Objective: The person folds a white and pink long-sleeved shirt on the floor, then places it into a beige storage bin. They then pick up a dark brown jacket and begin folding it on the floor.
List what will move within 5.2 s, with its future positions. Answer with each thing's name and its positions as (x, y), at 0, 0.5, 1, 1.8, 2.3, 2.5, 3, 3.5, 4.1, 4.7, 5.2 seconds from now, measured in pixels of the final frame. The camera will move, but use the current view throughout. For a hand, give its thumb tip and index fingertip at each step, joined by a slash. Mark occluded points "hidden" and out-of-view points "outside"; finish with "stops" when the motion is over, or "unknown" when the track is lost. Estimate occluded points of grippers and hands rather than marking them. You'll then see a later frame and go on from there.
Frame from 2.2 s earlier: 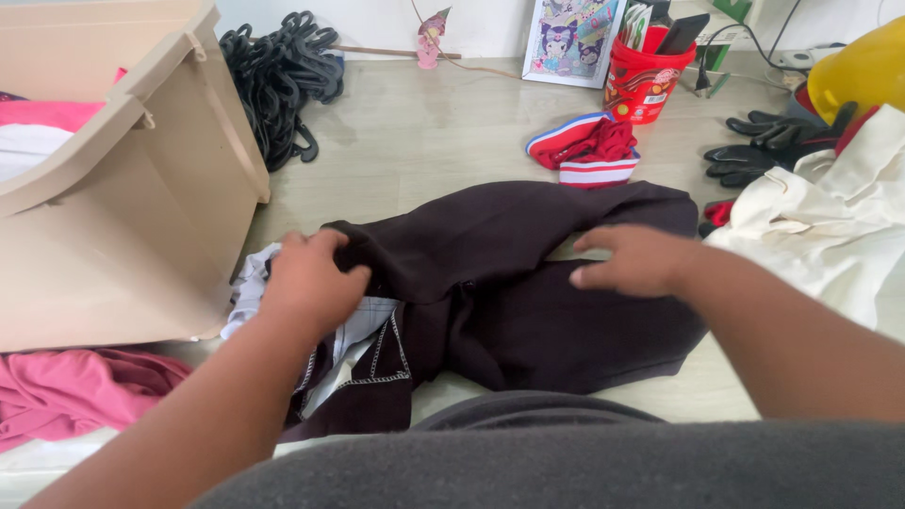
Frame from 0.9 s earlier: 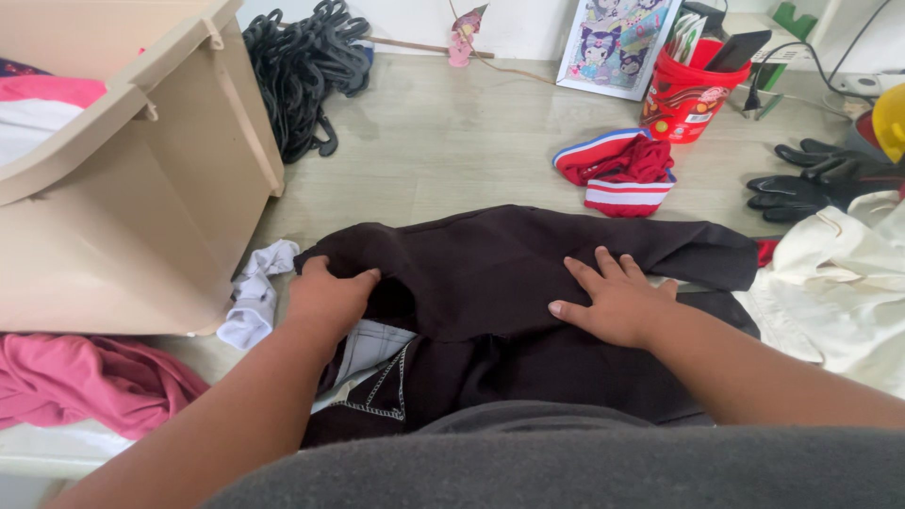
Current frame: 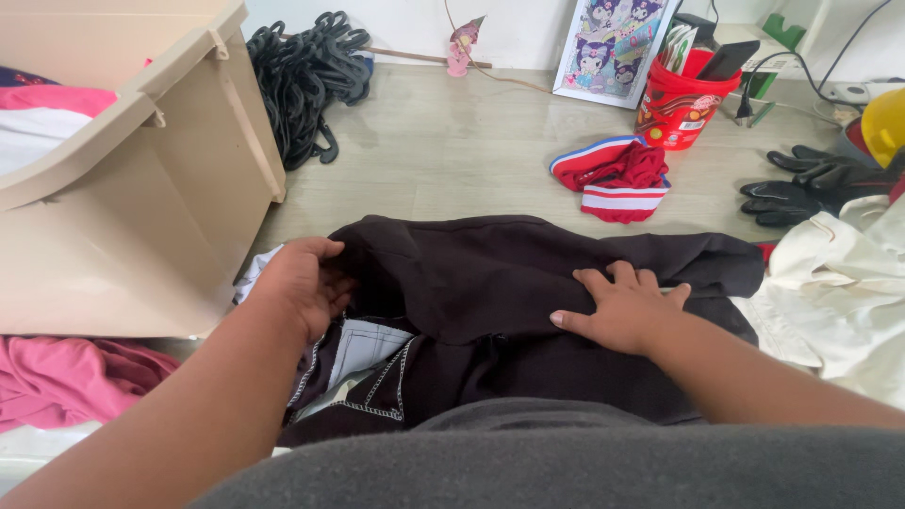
dark brown garment: (516, 311) (509, 309) (516, 323) (508, 320) (508, 328) (497, 320) (494, 315) (491, 317) (496, 313) (497, 319) (495, 321)
left hand: (336, 246)/(345, 248) (308, 242)/(296, 220) (456, 349)/(445, 302) (436, 348)/(414, 299) (408, 317)/(391, 280) (411, 326)/(397, 281) (409, 326)/(395, 278) (416, 309)/(389, 266) (429, 309)/(415, 266) stops
right hand: (554, 321)/(581, 273) (559, 325)/(599, 262) (540, 345)/(526, 296) (575, 316)/(587, 263) (531, 303)/(542, 266) (456, 337)/(455, 290) (494, 295)/(508, 251) (524, 268)/(550, 230) (481, 284)/(497, 242) (506, 298)/(523, 256) (582, 301)/(606, 263)

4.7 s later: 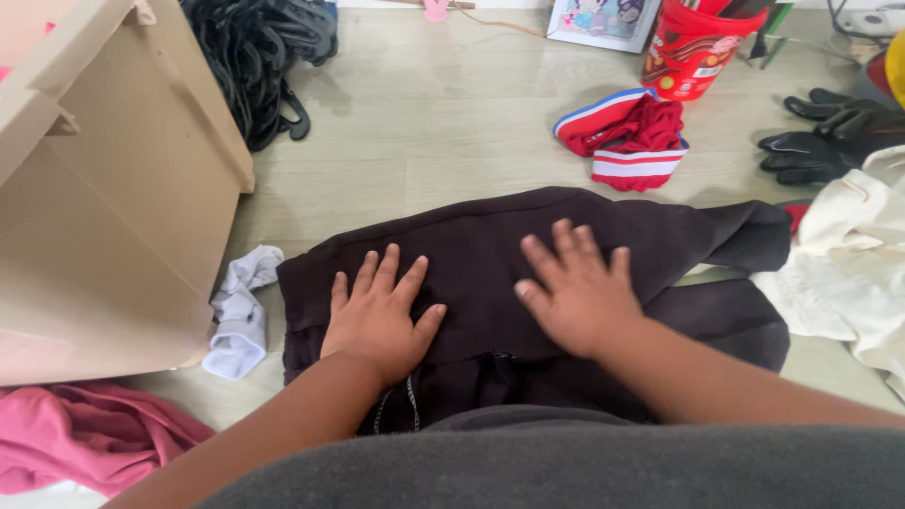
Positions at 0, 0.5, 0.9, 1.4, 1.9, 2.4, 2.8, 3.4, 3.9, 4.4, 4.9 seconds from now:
dark brown garment: (516, 311) (514, 313) (520, 325) (539, 324) (537, 319) (536, 321) (528, 325) (525, 325) (527, 323) (526, 319) (532, 313)
left hand: (440, 307)/(419, 256) (436, 310)/(416, 259) (432, 314)/(414, 265) (475, 324)/(447, 274) (467, 330)/(434, 279) (469, 339)/(434, 284) (437, 335)/(403, 283) (388, 326)/(352, 275) (387, 327)/(352, 275) (389, 324)/(354, 273) (423, 349)/(390, 281)
right hand: (524, 286)/(538, 236) (608, 284)/(630, 239) (638, 317)/(652, 306) (713, 266)/(712, 234) (741, 221)/(739, 211) (516, 354)/(502, 292) (582, 279)/(590, 230) (500, 304)/(507, 248) (547, 280)/(560, 228) (571, 271)/(593, 223) (501, 328)/(492, 277)

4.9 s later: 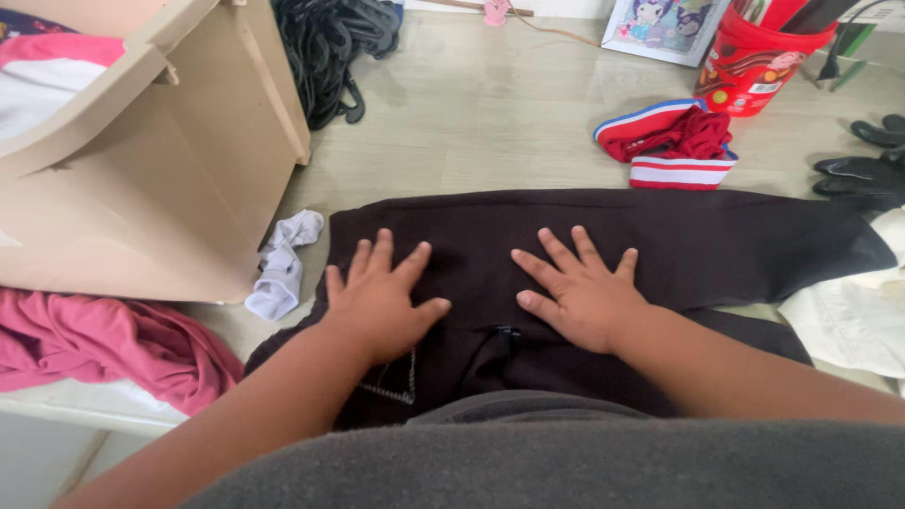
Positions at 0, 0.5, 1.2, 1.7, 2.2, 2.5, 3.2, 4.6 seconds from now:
dark brown garment: (552, 290) (561, 284) (532, 255) (547, 233) (546, 218) (536, 209) (522, 252) (549, 255)
left hand: (444, 309)/(422, 246) (465, 314)/(443, 255) (442, 260)/(417, 217) (447, 344)/(433, 280) (365, 192)/(361, 196) (327, 166)/(329, 172) (349, 284)/(342, 261) (413, 324)/(388, 256)
right hand: (520, 301)/(518, 255) (534, 290)/(534, 245) (596, 317)/(581, 273) (620, 267)/(613, 241) (597, 306)/(591, 273) (662, 234)/(664, 242) (677, 307)/(677, 276) (579, 305)/(593, 247)

